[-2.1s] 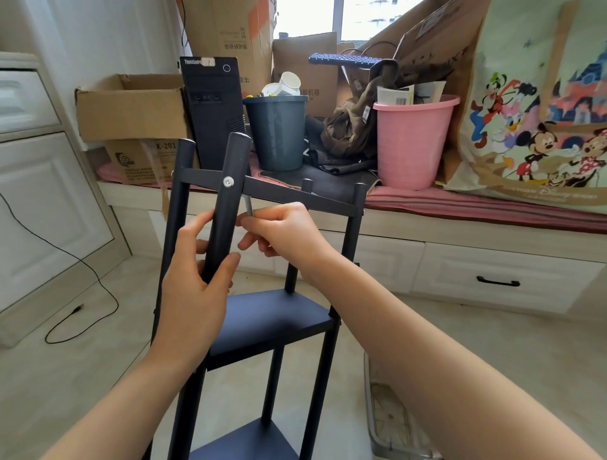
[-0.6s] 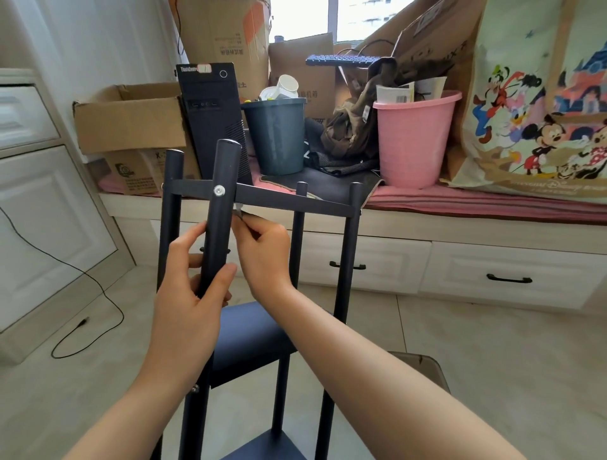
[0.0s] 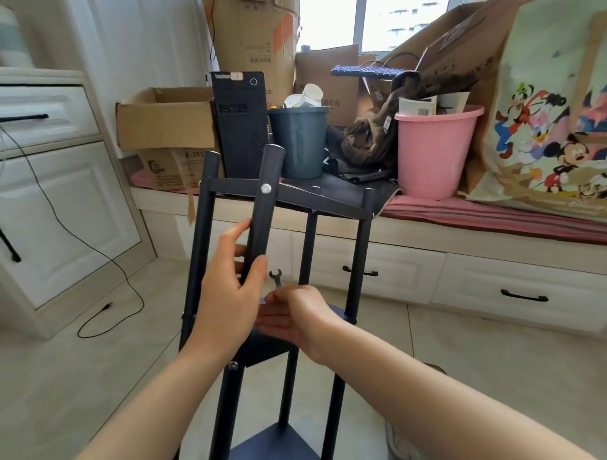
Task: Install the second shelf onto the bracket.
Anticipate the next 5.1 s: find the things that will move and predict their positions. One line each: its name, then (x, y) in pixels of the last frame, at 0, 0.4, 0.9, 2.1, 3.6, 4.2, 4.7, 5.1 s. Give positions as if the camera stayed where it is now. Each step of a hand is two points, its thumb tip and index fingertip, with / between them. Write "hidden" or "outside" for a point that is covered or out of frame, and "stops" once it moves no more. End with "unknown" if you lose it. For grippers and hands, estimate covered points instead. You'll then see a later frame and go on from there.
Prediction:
black three-tier shelf rack: (266, 343) (261, 349) (268, 338) (300, 324) (337, 333) (339, 336) stops
small silver wrench: (277, 282) (271, 283) (273, 338) hidden (325, 219) (322, 214) stops
left hand: (263, 253)/(255, 216) (256, 247)/(265, 253) (198, 246)/(186, 240) (261, 257)/(262, 266) (317, 270)/(321, 256) (320, 274)/(321, 257) (324, 275)/(325, 260) (324, 278)/(326, 266)
right hand: (273, 294)/(260, 302) (268, 302)/(262, 309) (275, 302)/(254, 308) (356, 270)/(348, 277) (325, 230)/(311, 235) (323, 220)/(311, 228) (319, 219)/(320, 237) (315, 214)/(312, 231)

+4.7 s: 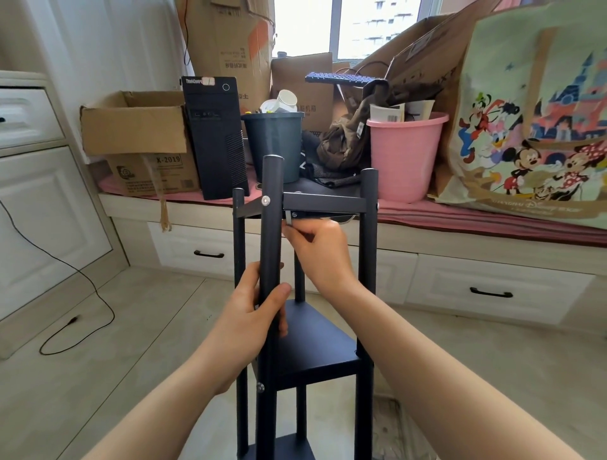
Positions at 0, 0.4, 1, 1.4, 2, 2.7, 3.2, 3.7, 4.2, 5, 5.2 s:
black three-tier shelf rack: (305, 341) (302, 343) (299, 341) (305, 342) (307, 343) (298, 348) (296, 345) (308, 343) (310, 344) (293, 349) (290, 350)
small silver wrench: (288, 219) (285, 220) (279, 220) (286, 225) (292, 219) (287, 218) (283, 217) (297, 223) (300, 223) hidden hidden
left hand: (286, 281)/(287, 266) (286, 283)/(288, 271) (281, 279)/(283, 274) (286, 281)/(287, 272) (287, 283)/(289, 271) (281, 283)/(285, 279) (280, 282)/(283, 278) (286, 283)/(289, 280) (289, 284)/(292, 279) (279, 286)/(281, 281) (276, 286)/(278, 281)
right hand: (283, 224)/(283, 242) (279, 219)/(276, 237) (276, 225)/(277, 247) (283, 235)/(282, 254) (289, 224)/(284, 233) (281, 220)/(275, 227) (281, 220)/(275, 230) (298, 232)/(291, 245) (298, 229)/(301, 248) (280, 217)/(274, 221) (275, 217)/(268, 220)

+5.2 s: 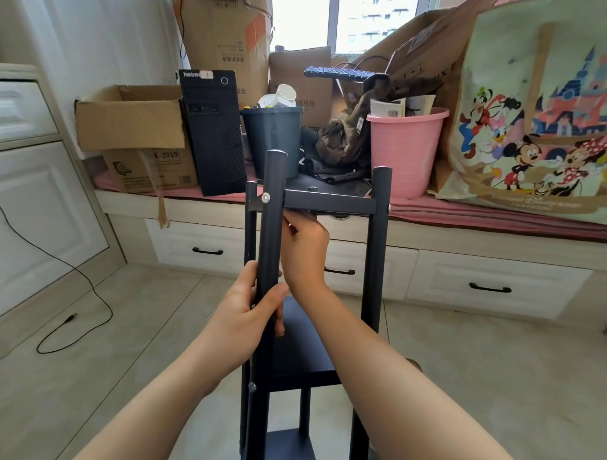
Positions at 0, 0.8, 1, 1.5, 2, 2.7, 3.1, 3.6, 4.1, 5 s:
black three-tier shelf rack: (298, 346) (322, 342) (328, 339) (324, 335) (304, 338) (289, 322) (301, 317) (288, 323) (287, 317) (275, 315)
small silver wrench: hidden hidden hidden hidden hidden hidden hidden (323, 354) (292, 347) (275, 336)
left hand: (282, 282)/(284, 277) (317, 301)/(311, 270) (323, 313)/(314, 287) (321, 360)/(272, 337) (304, 378)/(284, 401) (298, 363)/(289, 369) (290, 344)/(288, 353) (277, 361)/(268, 350) (279, 351)/(272, 338) (266, 353)/(258, 338)
right hand: (279, 213)/(272, 215) (319, 223)/(309, 230) (328, 216)/(318, 220) (333, 214)/(326, 215) (310, 214)/(301, 212) (307, 203)/(292, 206) (320, 291)/(321, 287) (319, 365)/(306, 373) (292, 356)/(284, 373) (271, 347)/(267, 345)

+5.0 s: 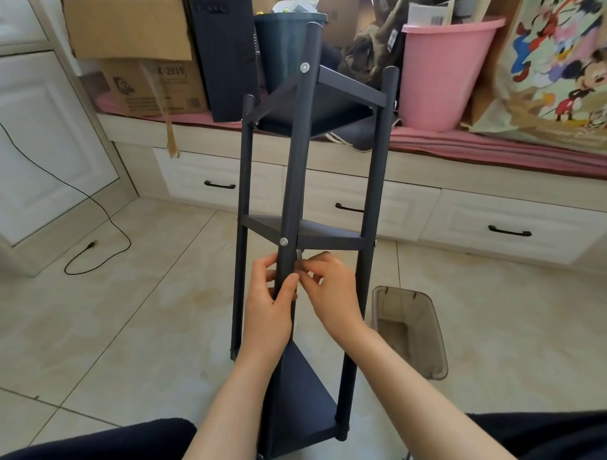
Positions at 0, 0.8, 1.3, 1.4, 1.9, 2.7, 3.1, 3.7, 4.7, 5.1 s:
small silver wrench: (300, 257) (297, 256) (307, 265) (307, 263) (298, 260) (287, 254) (301, 261) (302, 262) (305, 275) (306, 281)
left hand: (293, 269)/(287, 254) (288, 271)/(282, 254) (291, 273)/(284, 256) (291, 273)/(284, 256) (289, 272)/(281, 256) (281, 272)/(276, 253) (284, 274)/(278, 255) (285, 271)/(281, 252) (286, 270)/(282, 251) (281, 272)/(276, 253)
right hand: (296, 267)/(291, 265) (292, 265)/(287, 261) (307, 269)/(301, 277) (308, 267)/(301, 274) (296, 270)/(291, 264) (285, 260)/(278, 256) (301, 269)/(293, 267) (301, 269)/(296, 261) (284, 254)/(280, 255) (302, 292)/(298, 291)

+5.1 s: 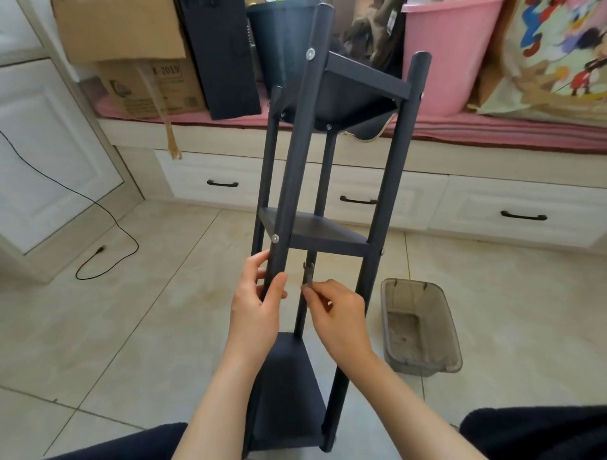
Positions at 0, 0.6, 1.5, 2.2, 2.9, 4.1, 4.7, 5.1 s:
black three-tier shelf rack: (310, 232) (302, 236) (284, 246) (308, 252) (298, 247) (294, 235) (295, 235) (289, 233)
small silver wrench: (309, 277) (377, 220) (307, 193) (322, 138) (297, 116) (330, 284) (292, 275) (281, 265)
left hand: (282, 270)/(276, 250) (266, 278)/(260, 264) (232, 287)/(228, 273) (239, 290)/(234, 269) (328, 311)/(325, 303) (292, 282)/(293, 287) (288, 293)/(265, 258) (280, 293)/(255, 258)
right hand: (305, 289)/(301, 288) (375, 236)/(370, 246) (306, 208)/(301, 217) (319, 165)/(310, 169) (287, 140)/(283, 142) (329, 295)/(322, 294) (295, 285)/(285, 292) (286, 273)/(276, 279)

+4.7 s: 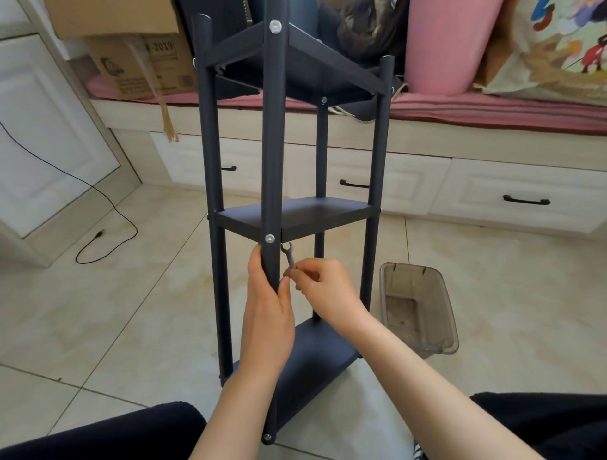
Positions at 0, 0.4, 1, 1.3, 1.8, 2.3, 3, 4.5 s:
black three-tier shelf rack: (292, 216) (286, 215) (291, 216) (297, 216) (296, 207) (295, 203) (295, 208) (287, 205)
small silver wrench: (289, 257) (278, 247) (284, 248) (282, 246) (279, 238) (276, 231) (280, 239) hidden
left hand: (285, 275)/(261, 239) (277, 275)/(252, 240) (281, 277)/(259, 239) (278, 280)/(255, 238) (273, 268)/(254, 224) (274, 257)/(258, 217) (273, 265)/(253, 225) (273, 258)/(253, 220)
right hand: (292, 267)/(282, 274) (283, 255)/(273, 261) (283, 252)/(277, 252) (284, 250)/(279, 250) (274, 236)/(269, 236) (275, 237)/(268, 235) (284, 245)/(274, 245) (269, 231)/(264, 229)

